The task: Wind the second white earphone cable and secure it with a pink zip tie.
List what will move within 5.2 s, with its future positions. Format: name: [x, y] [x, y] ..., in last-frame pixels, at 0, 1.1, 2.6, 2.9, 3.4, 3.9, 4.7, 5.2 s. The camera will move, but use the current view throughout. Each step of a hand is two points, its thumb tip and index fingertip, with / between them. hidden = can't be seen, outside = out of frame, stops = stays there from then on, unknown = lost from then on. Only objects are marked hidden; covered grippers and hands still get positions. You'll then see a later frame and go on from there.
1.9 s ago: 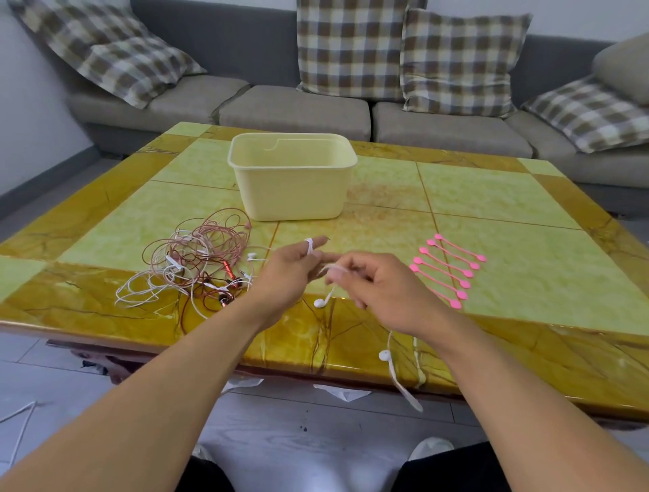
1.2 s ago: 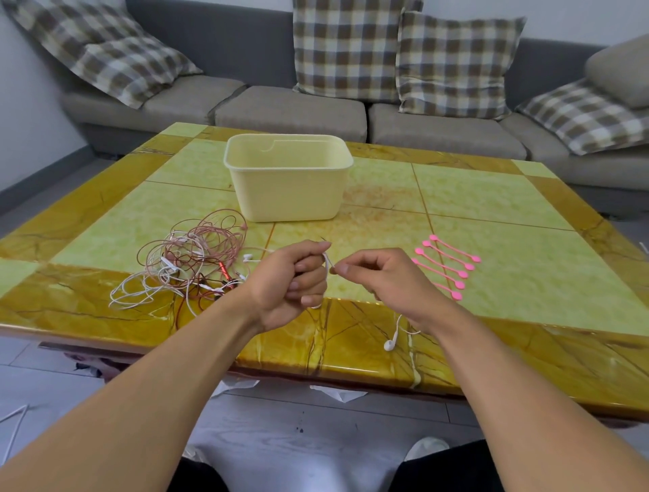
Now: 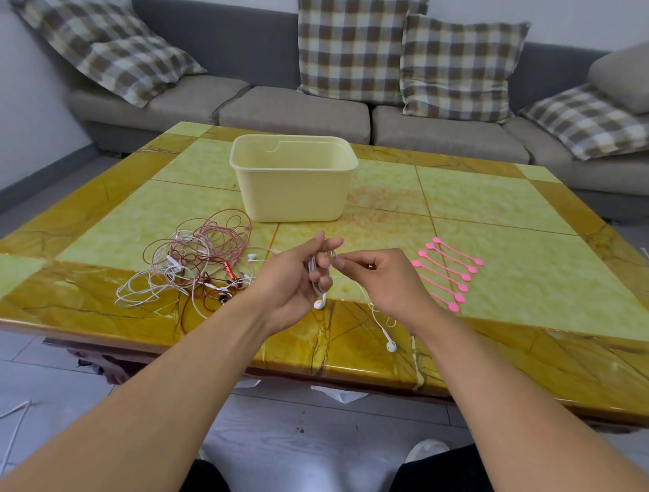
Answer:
white earphone cable: [318, 272] [327, 284] [329, 275] [329, 279] [326, 287] [330, 259] [338, 271] [340, 267]
left hand: [323, 236]/[342, 245] [337, 259]/[350, 289] [331, 253]/[320, 276] [330, 252]/[321, 278] [341, 259]/[331, 285] [356, 257]/[358, 273] [339, 241]/[350, 282] [333, 250]/[328, 286]
right hand: [335, 259]/[330, 258] [347, 249]/[353, 261] [337, 263]/[334, 262] [333, 274]/[328, 267] [338, 274]/[334, 274] [339, 255]/[337, 252] [350, 254]/[347, 255] [349, 261]/[346, 272]

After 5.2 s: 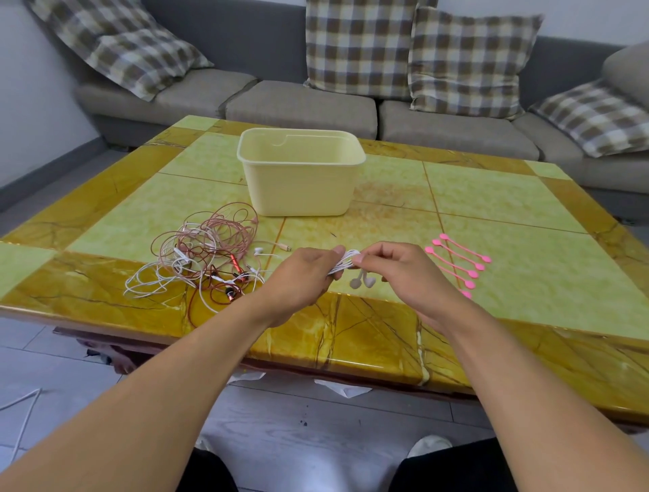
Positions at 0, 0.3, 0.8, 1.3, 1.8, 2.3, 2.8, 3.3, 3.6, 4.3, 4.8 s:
white earphone cable: [347, 262] [344, 264] [343, 283] [346, 273] [350, 272] [351, 276] [378, 261] [378, 253] [380, 253] [379, 278] [368, 269]
pink zip tie: hidden hidden hidden hidden hidden hidden hidden [429, 283] [433, 278] [376, 263] [370, 267]
left hand: [340, 244]/[335, 280] [342, 241]/[329, 276] [347, 265]/[330, 296] [354, 251]/[338, 289] [347, 248]/[332, 293] [359, 265]/[352, 287] [372, 250]/[369, 275] [373, 240]/[370, 268] [373, 241]/[370, 268] [374, 256]/[374, 287] [362, 254]/[371, 276]
right hand: [356, 255]/[353, 266] [350, 252]/[344, 244] [346, 281]/[344, 274] [351, 271]/[349, 262] [356, 275]/[352, 270] [378, 275]/[365, 266] [410, 275]/[408, 252] [440, 291]/[440, 295] [439, 269]/[431, 276] [380, 260]/[380, 269] [374, 266]/[368, 263]

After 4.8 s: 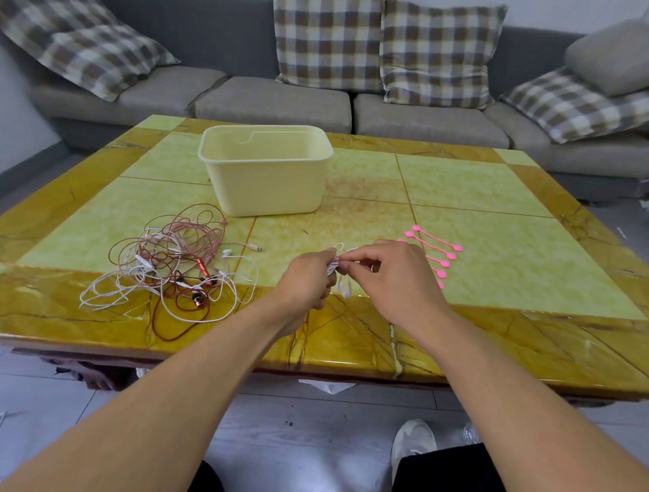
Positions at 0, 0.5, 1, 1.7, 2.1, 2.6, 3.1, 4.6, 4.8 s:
white earphone cable: [336, 266] [342, 257] [353, 274] [354, 275] [365, 285] [366, 281] [368, 268] [341, 237] [340, 233]
pink zip tie: [338, 264] [329, 249] [335, 258] [344, 265] [353, 267] [357, 256] [360, 246] [314, 243] [314, 239]
left hand: [330, 250]/[339, 272] [334, 252]/[336, 269] [348, 260]/[339, 286] [351, 266]/[357, 278] [354, 275]/[359, 282] [357, 270]/[362, 280] [359, 257]/[344, 256] [334, 243]/[332, 236] [331, 238]/[328, 232]
right hand: [341, 262]/[336, 259] [334, 274]/[360, 244] [344, 282]/[347, 271] [349, 277]/[355, 272] [356, 261]/[342, 268] [358, 252]/[355, 255] [361, 239]/[356, 249] [337, 250]/[350, 244] [328, 248]/[324, 246]

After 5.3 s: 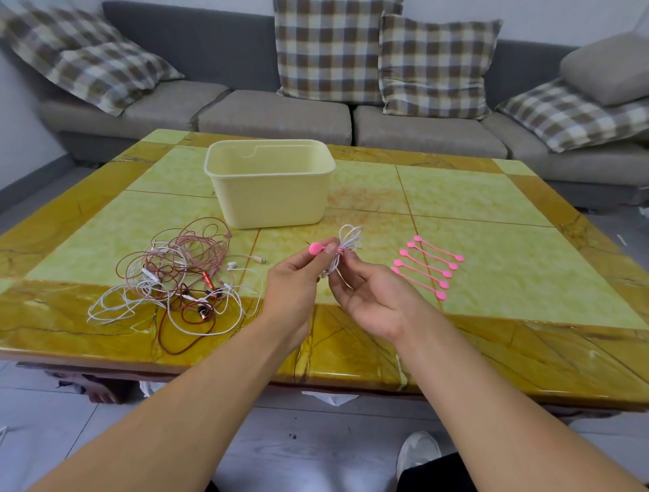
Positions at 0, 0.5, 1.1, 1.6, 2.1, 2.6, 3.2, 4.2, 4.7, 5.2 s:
white earphone cable: [342, 249] [333, 258] [323, 253] [311, 256] [308, 264] [293, 286] [282, 276] [278, 264] [308, 258] [312, 265]
pink zip tie: [327, 249] [321, 254] [304, 250] [295, 249] [307, 249] [292, 270] hidden [285, 263] [311, 258] [316, 272]
left hand: [333, 248]/[336, 241] [322, 249]/[322, 251] [308, 248]/[305, 236] [297, 243]/[299, 238] [302, 251]/[309, 252] [296, 276]/[302, 273] [274, 283]/[277, 294] [280, 263]/[283, 252] [310, 265]/[291, 241] [316, 278]/[310, 257]
right hand: [338, 256]/[333, 250] [327, 268]/[320, 262] [310, 258]/[310, 240] [308, 256]/[299, 249] [318, 265]/[308, 250] [315, 288]/[297, 253] [290, 301]/[290, 248] [280, 295]/[294, 303] [309, 262]/[307, 256] [314, 262]/[320, 244]

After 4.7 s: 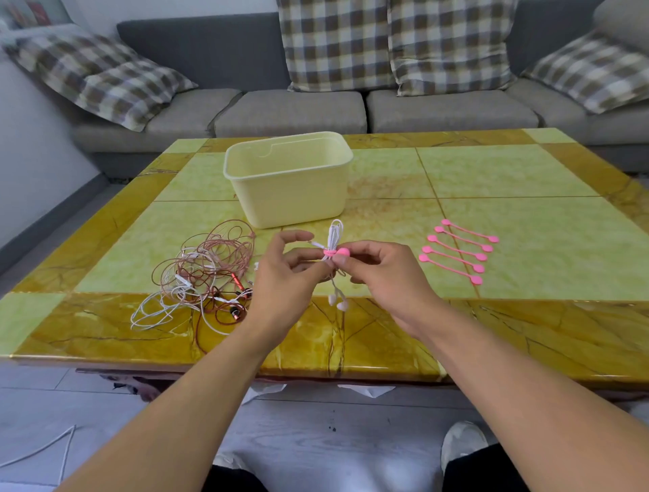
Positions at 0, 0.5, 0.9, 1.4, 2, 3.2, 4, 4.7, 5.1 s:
white earphone cable: [333, 253] [338, 259] [345, 267] [348, 268] [347, 268] [353, 261] [353, 266] [336, 264] [317, 252]
pink zip tie: [336, 253] [342, 266] [347, 271] [347, 272] [351, 267] [352, 263] [358, 266] [338, 261] [320, 257]
left hand: [336, 260]/[314, 237] [342, 272]/[335, 251] [339, 279]/[345, 256] [338, 270]/[338, 269] [333, 263]/[332, 262] [338, 252]/[338, 259] [343, 258]/[337, 259] [326, 241]/[323, 246] [315, 249]/[303, 228]
right hand: [334, 256]/[331, 250] [340, 256]/[344, 237] [352, 260]/[354, 248] [359, 274]/[356, 259] [358, 271]/[356, 261] [370, 247]/[372, 244] [335, 274]/[336, 241] [323, 279]/[320, 243] [308, 263]/[299, 255]

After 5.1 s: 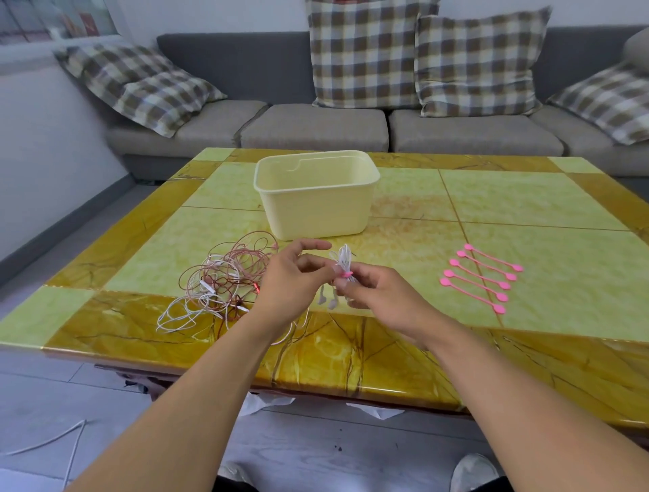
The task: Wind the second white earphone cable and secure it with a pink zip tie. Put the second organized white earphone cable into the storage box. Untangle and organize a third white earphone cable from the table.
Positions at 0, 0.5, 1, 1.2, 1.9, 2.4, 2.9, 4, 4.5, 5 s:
white earphone cable: [343, 270] [333, 278] [337, 263] [333, 261] [355, 248] [351, 224] [343, 240] hidden hidden hidden
pink zip tie: [346, 275] [330, 281] [337, 271] [339, 262] [349, 248] [353, 227] [347, 238] hidden hidden hidden
cream plastic storage box: [316, 195] [316, 195] [316, 195] [316, 195] [320, 190] [335, 211] [333, 209] [317, 200] [322, 203] [322, 203]
white earphone cable: [219, 303] [219, 303] [219, 303] [219, 303] [219, 303] [219, 303] [219, 303] [219, 303] [270, 295] [317, 270]
dark red earphone cable: [235, 312] [235, 312] [235, 312] [235, 312] [235, 312] [235, 312] [235, 312] [235, 312] [235, 312] [265, 300]
left hand: [342, 267]/[331, 246] [330, 267]/[320, 238] [334, 256]/[323, 228] [333, 244]/[326, 218] [263, 195]/[266, 193] [275, 258]/[271, 230] [271, 252]/[264, 223] [236, 240]/[241, 220] [260, 277]/[267, 275] [264, 270]/[266, 273]
right hand: [333, 280]/[325, 271] [326, 278]/[315, 283] [324, 275]/[315, 264] [324, 261]/[314, 259] [346, 242]/[336, 240] [342, 228]/[345, 225] [349, 245]/[347, 240] [303, 206]/[305, 195] [282, 300]/[281, 295] [375, 238]/[373, 247]

